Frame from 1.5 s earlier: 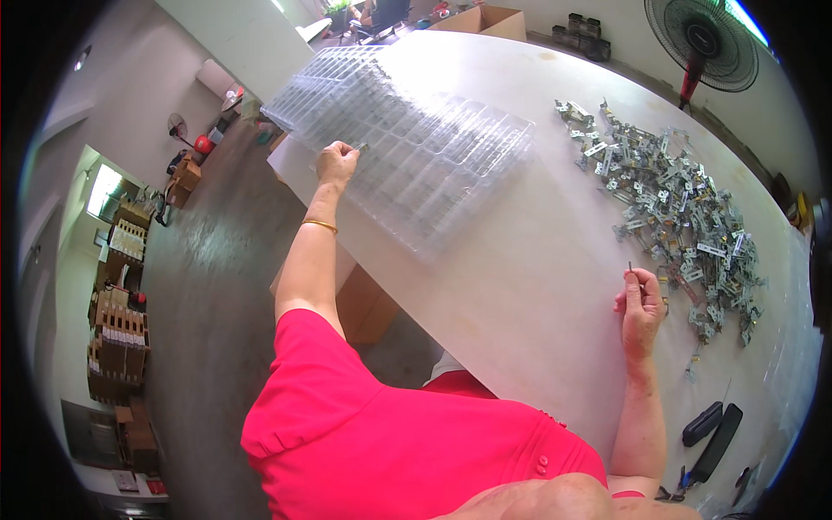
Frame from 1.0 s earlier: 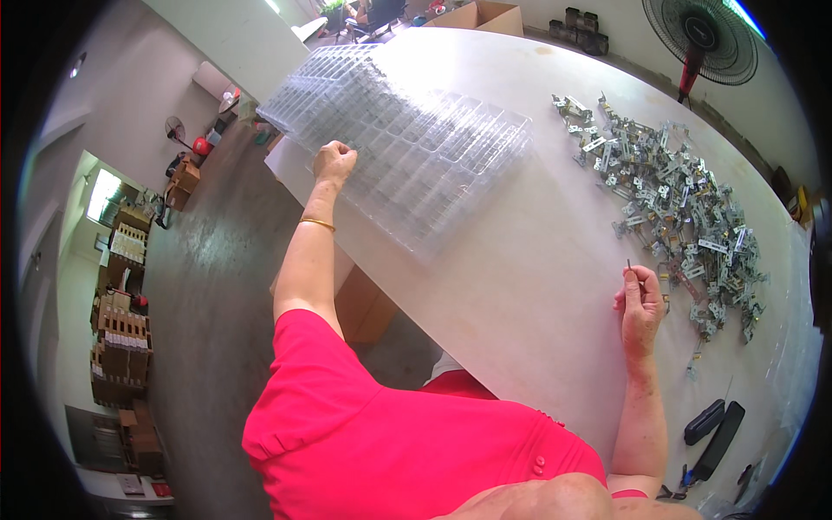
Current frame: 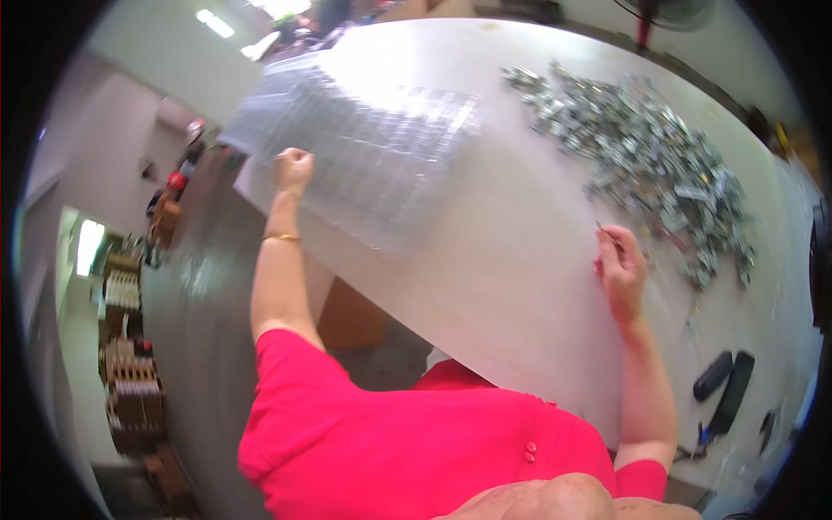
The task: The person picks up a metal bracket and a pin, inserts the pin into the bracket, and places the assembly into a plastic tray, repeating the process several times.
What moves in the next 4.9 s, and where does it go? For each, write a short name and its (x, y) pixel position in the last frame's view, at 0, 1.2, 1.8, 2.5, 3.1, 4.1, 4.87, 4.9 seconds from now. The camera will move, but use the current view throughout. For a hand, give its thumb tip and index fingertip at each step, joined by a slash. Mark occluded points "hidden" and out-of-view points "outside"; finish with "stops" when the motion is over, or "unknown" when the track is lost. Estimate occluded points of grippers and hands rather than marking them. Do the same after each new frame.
thin metal pin: (601, 227) (543, 256) (534, 271) (624, 217) (601, 224) (595, 228) (598, 218) (598, 218)
slotted metal bracket: hidden (645, 252) (629, 222) (586, 223) (585, 218) (582, 227) (585, 211) (585, 211)
left hand: (314, 152)/(310, 153) (636, 238)/(640, 240) (619, 228)/(616, 221) (586, 224)/(581, 209) (580, 213)/(581, 217) (584, 232)/(583, 224) (575, 207)/(578, 209) (574, 207)/(578, 209)
right hand: (603, 236)/(601, 235) (554, 263)/(553, 261) (549, 280)/(549, 274) (625, 223)/(620, 222) (604, 234)/(603, 234) (600, 235)/(601, 232) stops

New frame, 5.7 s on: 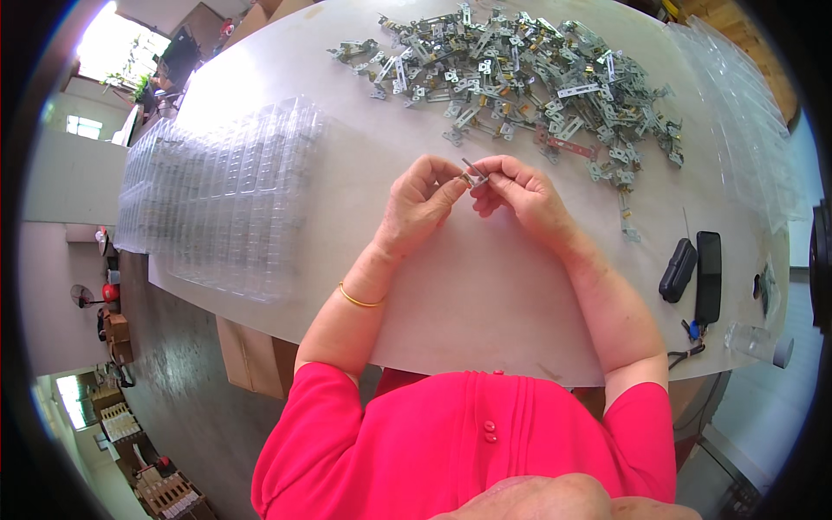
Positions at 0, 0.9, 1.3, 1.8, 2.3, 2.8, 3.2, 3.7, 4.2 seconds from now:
thin metal pin: (472, 166) (480, 178) (500, 149) (475, 167) (470, 172) (473, 181) (482, 166) (472, 166) (472, 169)
slotted metal bracket: (468, 181) (464, 182) (463, 162) (447, 164) (454, 170) (458, 182) (476, 193) (453, 169) (456, 173)
left hand: (463, 181)/(462, 177) (452, 170)/(457, 179) (446, 171)/(461, 149) (438, 164)/(451, 171) (448, 170)/(455, 178) (464, 188)/(460, 188) (473, 197)/(468, 196) (439, 162)/(450, 180) (443, 169)/(452, 183)
right hand: (492, 175)/(472, 171) (487, 184)/(483, 180) (511, 154)/(501, 152) (483, 178)/(478, 175) (477, 183)/(474, 175) (477, 189)/(472, 179) (486, 178)/(487, 171) (480, 178)/(480, 177) (479, 179)/(480, 176)

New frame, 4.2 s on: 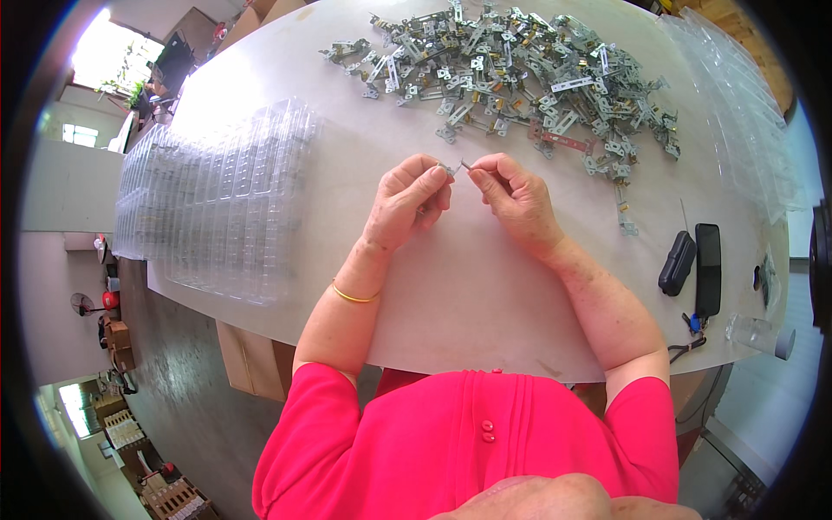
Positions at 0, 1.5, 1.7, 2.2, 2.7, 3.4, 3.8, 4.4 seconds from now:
thin metal pin: (467, 166) (481, 154) (484, 154) (462, 165) (462, 181) (474, 160) (482, 152) (487, 143)
slotted metal bracket: (450, 170) (471, 174) (471, 181) (451, 159) (456, 162) (455, 158) (476, 183) (465, 182)
left hand: (437, 167)/(446, 181) (453, 187)/(462, 173) (459, 194)/(472, 179) (453, 179)/(447, 148) (460, 190)/(453, 153) (457, 185)/(452, 152) (464, 199)/(475, 180) (472, 198)/(460, 175)
right hand: (474, 176)/(475, 173) (488, 162)/(482, 160) (491, 160)/(483, 155) (477, 179)/(468, 165) (473, 186)/(474, 181) (487, 171)/(485, 169) (491, 162)/(487, 157) (495, 153)/(491, 147)

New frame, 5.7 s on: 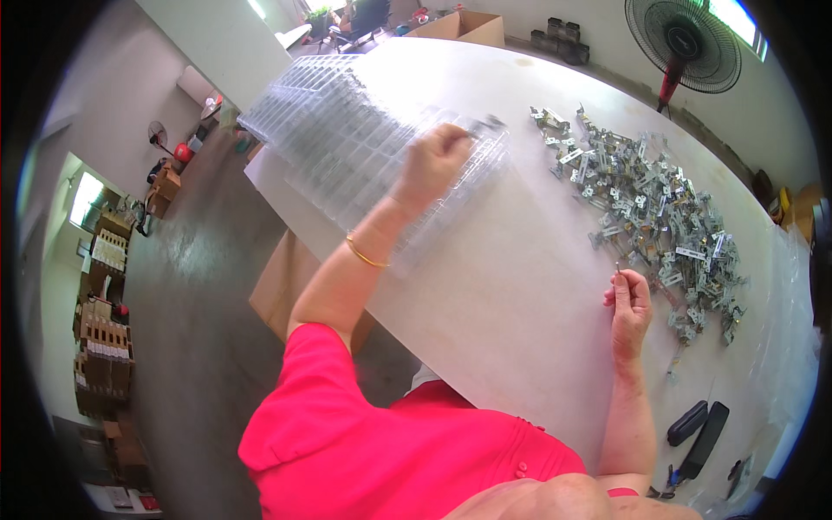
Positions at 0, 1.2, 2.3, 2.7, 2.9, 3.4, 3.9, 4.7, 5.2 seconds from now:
thin metal pin: (618, 270) (610, 278) (560, 282) (557, 283) (555, 284) (551, 286) (612, 261) (609, 266) (630, 269)
slotted metal bracket: (481, 129) (374, 121) hidden hidden hidden hidden hidden hidden hidden
slotted metal bracket: (654, 294) (654, 294) (654, 294) (663, 291) (668, 285) (603, 245) (597, 248) (598, 267) (599, 274)
left hand: (466, 144)/(466, 139) (373, 123)/(367, 124) (634, 233)/(640, 232) (653, 288)/(658, 282) (659, 287)/(664, 281) (621, 218)/(622, 223) (594, 249)/(591, 257) (591, 266)/(587, 267) (595, 273)/(592, 272)
right hand: (619, 278)/(617, 273) (611, 286)/(611, 280) (570, 291)/(571, 284) (557, 301)/(550, 288) (552, 303)/(546, 290) (560, 295)/(561, 293) (614, 276)/(610, 276) (609, 280)/(612, 269) (623, 277)/(625, 274)

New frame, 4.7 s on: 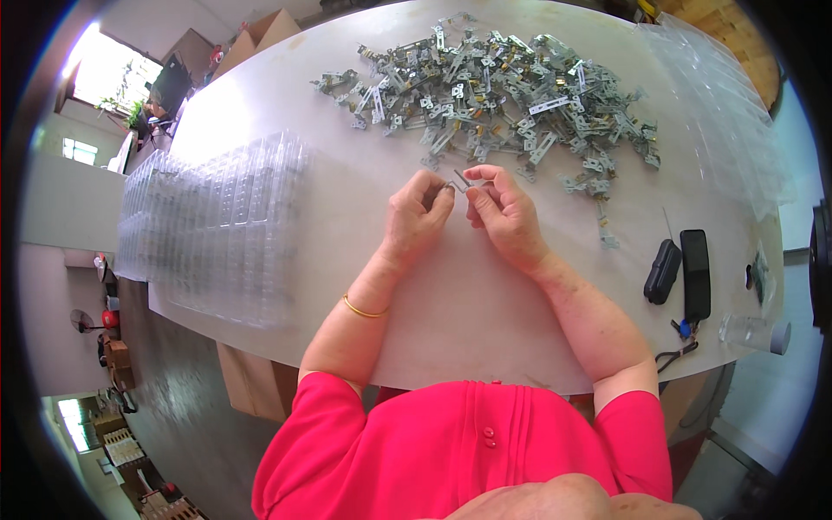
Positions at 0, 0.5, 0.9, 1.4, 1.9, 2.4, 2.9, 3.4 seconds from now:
thin metal pin: (462, 178) (487, 166) (463, 176) (464, 177) (467, 182) (474, 189) (492, 159) (470, 168)
slotted metal bracket: (452, 186) (459, 191) (438, 172) (450, 186) (460, 195) (456, 185) (454, 173) (430, 179)
left hand: (446, 189)/(443, 192) (453, 193)/(450, 193) (431, 177)/(436, 183) (443, 187)/(444, 189) (450, 197)/(450, 198) (448, 187)/(449, 195) (425, 172)/(450, 159) (424, 171)/(441, 180)
right hand: (470, 191)/(468, 178) (484, 178)/(485, 174) (471, 186)/(471, 189) (473, 186)/(472, 184) (479, 182)/(464, 181) (479, 188)/(477, 184) (498, 168)/(492, 163) (475, 181)/(471, 176)

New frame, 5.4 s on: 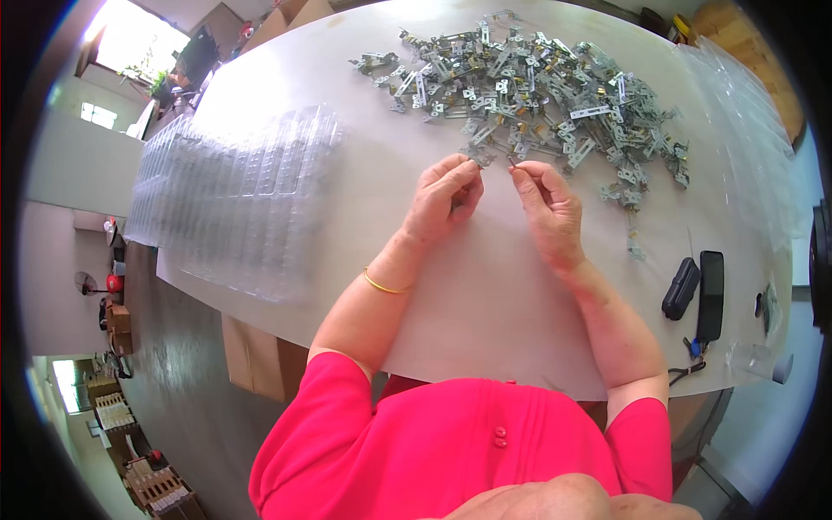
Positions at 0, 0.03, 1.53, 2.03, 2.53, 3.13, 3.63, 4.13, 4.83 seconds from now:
slotted metal bracket: (473, 164) (472, 164) (494, 185) (488, 181) (506, 179) (488, 175) (482, 160) (447, 152) (341, 156)
left hand: (473, 163)/(475, 182) (471, 162)/(474, 182) (496, 189)/(489, 196) (498, 190)/(488, 184) (498, 193)/(505, 192) (497, 185)/(491, 175) (485, 172)/(478, 161) (446, 165)/(439, 162) (329, 182)/(326, 179)

